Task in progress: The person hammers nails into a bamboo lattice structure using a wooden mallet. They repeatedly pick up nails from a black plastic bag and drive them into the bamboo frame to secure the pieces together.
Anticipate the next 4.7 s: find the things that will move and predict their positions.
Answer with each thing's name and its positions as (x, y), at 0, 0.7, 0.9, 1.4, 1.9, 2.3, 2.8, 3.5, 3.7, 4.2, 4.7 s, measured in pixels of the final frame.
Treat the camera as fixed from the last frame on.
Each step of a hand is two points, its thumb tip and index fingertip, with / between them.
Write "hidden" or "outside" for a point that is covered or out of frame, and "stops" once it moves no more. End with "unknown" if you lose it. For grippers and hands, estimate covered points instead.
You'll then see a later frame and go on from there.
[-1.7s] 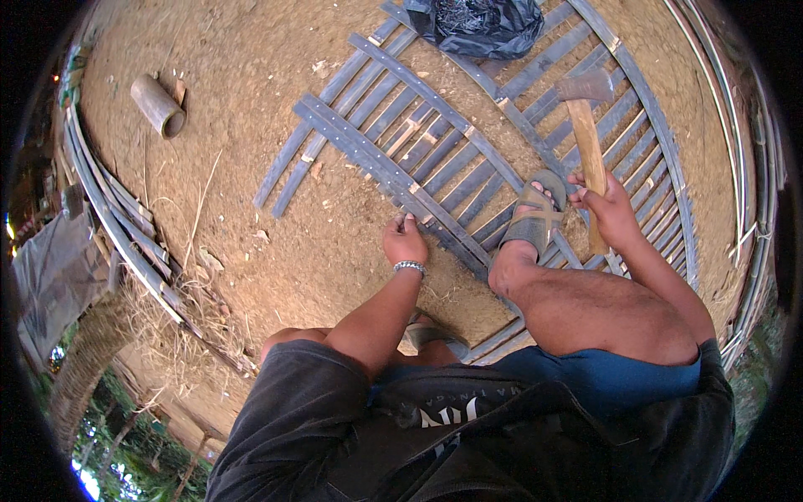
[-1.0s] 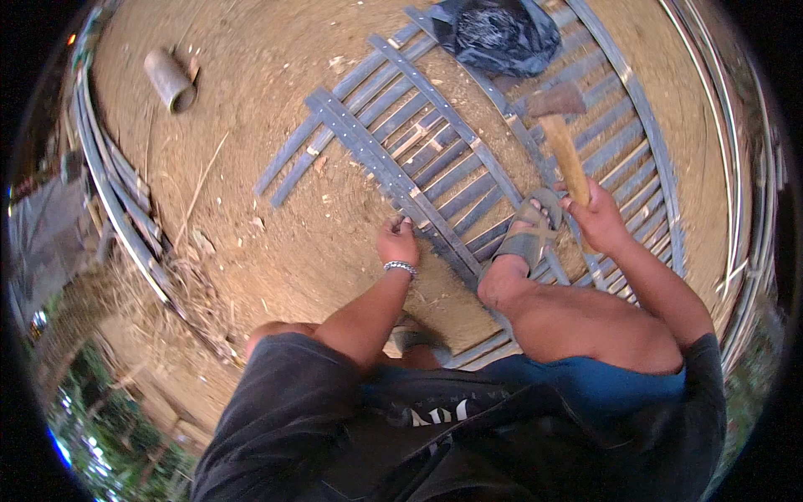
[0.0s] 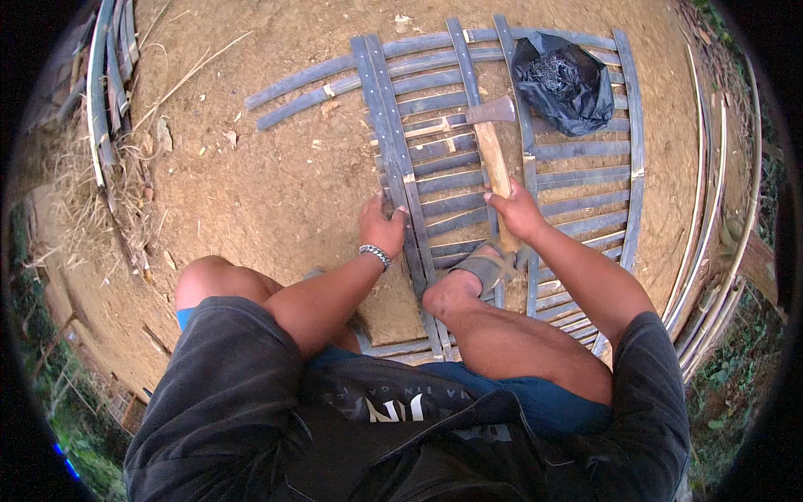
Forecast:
wooden-handled hatchet: (491, 153) (490, 156) (489, 155) (537, 171) (603, 242) (588, 285) (584, 274) (585, 255) (577, 250) (552, 224) (523, 204)
small metal nail: hidden hidden hidden hidden hidden hidden (537, 58) (478, 153) (477, 163) (480, 172) (482, 175)
left hand: (400, 208)/(381, 194) (401, 212)/(379, 196) (401, 211)/(379, 196) (381, 189)/(360, 173) (499, 129)/(503, 121) (538, 74)/(537, 61) (544, 64)/(538, 59) (482, 158)/(476, 152) (477, 168)/(475, 164) (476, 175)/(479, 172) (478, 177)/(480, 174)
right hand: (486, 196)/(488, 188) (485, 198)/(487, 189) (485, 198)/(487, 189) (530, 218)/(535, 194) (574, 266)/(577, 258) (559, 307)/(566, 293) (556, 303)/(560, 288) (557, 288)/(562, 269) (549, 285)/(553, 266) (526, 269)/(528, 250) (492, 238)/(495, 232)

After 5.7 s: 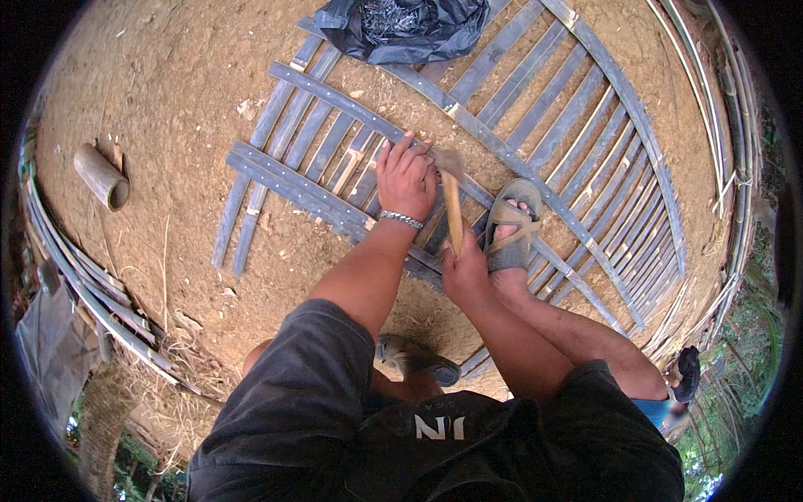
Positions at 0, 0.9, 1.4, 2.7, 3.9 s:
wooden-handled hatchet: (452, 201) (479, 193) (489, 117) (474, 201) (451, 197)
left hand: (429, 164)/(429, 160) (430, 164)/(431, 157) (416, 173)/(415, 140) unknown
right hand: (447, 243)/(461, 220) (455, 231)/(472, 206) (461, 152)/(479, 135) (456, 245)/(471, 219) (447, 239)/(462, 218)

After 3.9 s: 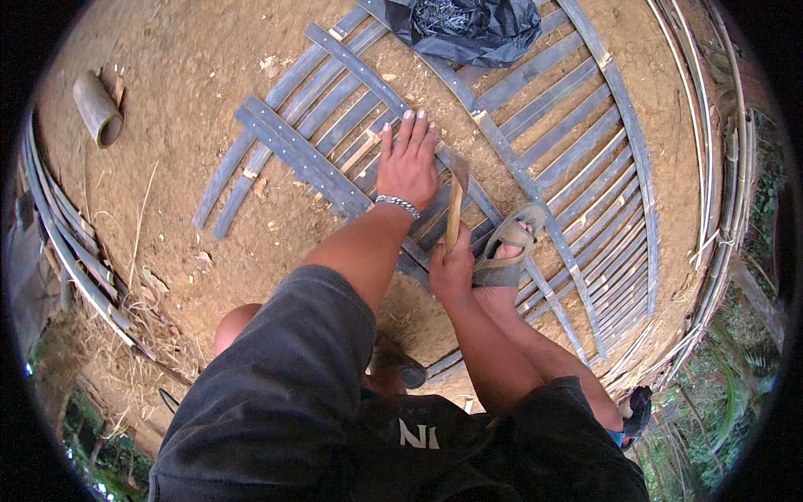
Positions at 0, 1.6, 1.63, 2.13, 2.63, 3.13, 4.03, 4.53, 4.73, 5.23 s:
wooden-handled hatchet: (455, 198) (514, 173) (512, 170) (504, 160) (517, 185) (542, 208) (578, 167) (595, 240) (577, 225) (637, 290)
left hand: (427, 157)/(432, 125) (429, 156)/(436, 126) (429, 156)/(436, 126) (428, 161)/(436, 128) (428, 168)/(438, 131) (428, 166)/(438, 129) (416, 161)/(420, 117) (390, 234)/(367, 233) (393, 228)/(370, 229) (402, 224)/(373, 226)
right hand: (443, 238)/(461, 221) (548, 184)/(540, 168) (548, 185)/(539, 170) (545, 168)/(534, 151) (542, 166)/(531, 151) (543, 177)/(532, 160) (600, 203)/(600, 194) (604, 276)/(607, 274) (587, 269)/(588, 262) (638, 326)/(638, 323)

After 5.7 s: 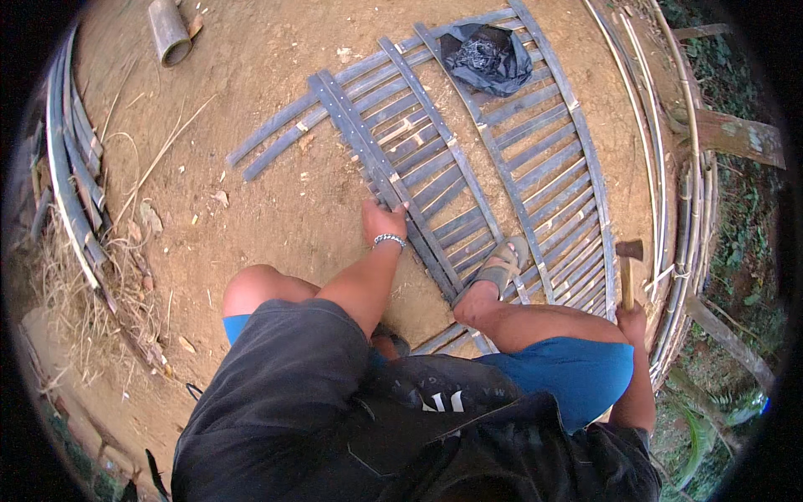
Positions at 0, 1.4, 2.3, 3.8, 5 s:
wooden-handled hatchet: (627, 276) (544, 122) (543, 170) (475, 170) (489, 156)
small metal nail: hidden hidden hidden (428, 229) (378, 212)
left hand: (406, 209)/(378, 208) (450, 155)/(438, 139) (456, 59)/(455, 56) (430, 230)/(423, 228) (382, 212)/(380, 211)
right hand: (622, 309)/(624, 310) (533, 150)/(532, 149) (533, 200)/(531, 189) (480, 202)/(485, 202) (489, 186)/(496, 189)

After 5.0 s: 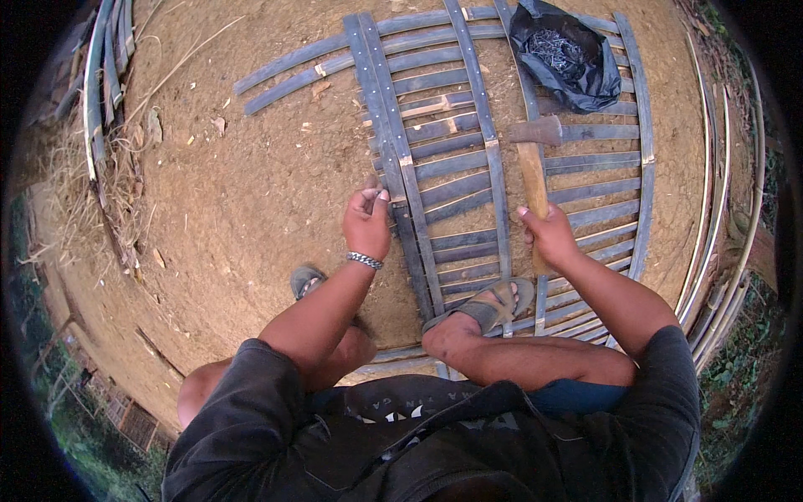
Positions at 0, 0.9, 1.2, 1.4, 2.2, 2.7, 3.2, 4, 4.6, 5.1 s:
wooden-handled hatchet: (533, 176) (528, 185) (517, 192) (510, 204) (493, 193) (491, 185) (502, 152) (490, 157) (503, 191) (506, 202)
small metal nail: (380, 192) (457, 207) (463, 209) hidden hidden hidden hidden (450, 204) (427, 186) (417, 177)
left hand: (384, 193)/(383, 191) (452, 213)/(451, 207) (455, 216)/(455, 209) (456, 219)/(453, 214) (458, 225)/(456, 220) (459, 225)/(456, 220) (457, 226)/(454, 220) (450, 208)/(445, 203) (430, 192)/(423, 189) (417, 181)/(412, 179)
right hand: (519, 210)/(526, 217) (516, 221)/(521, 225) (510, 227)/(514, 228) (519, 228)/(523, 218) (522, 203)/(522, 184) (529, 198)/(522, 173) (516, 178)/(518, 167) (494, 188)/(490, 187) (514, 216)/(515, 213) (512, 236)/(513, 231)

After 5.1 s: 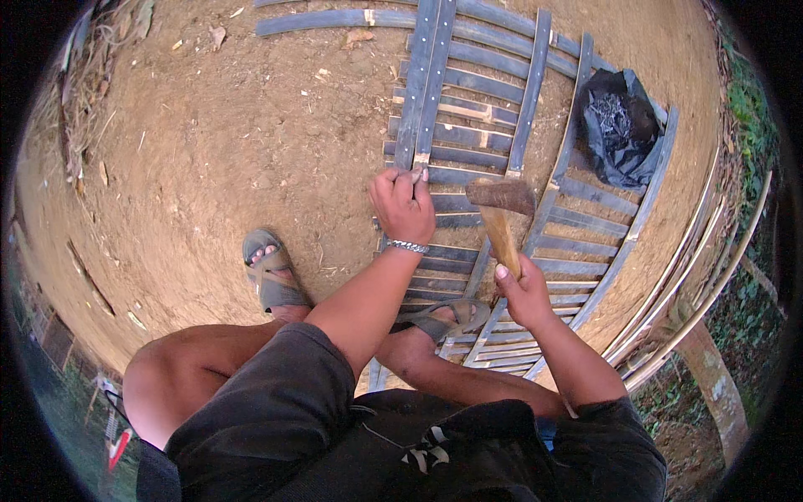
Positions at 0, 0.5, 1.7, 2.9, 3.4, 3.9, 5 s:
wooden-handled hatchet: (499, 231) (491, 203) (492, 210) (487, 194) (502, 183) (464, 203) (479, 204)
left hand: (420, 177)/(416, 174) (423, 177)/(415, 176) (424, 179)/(419, 176) (428, 179)/(418, 174) (385, 176)/(366, 172) (386, 173)/(374, 172) (389, 177)/(381, 179)
right hand: (495, 267)/(494, 260) (494, 239)/(497, 225) (495, 231)/(493, 205) (494, 228)/(499, 201) (499, 216)/(502, 195) (484, 237)/(484, 208) (491, 230)/(491, 200)

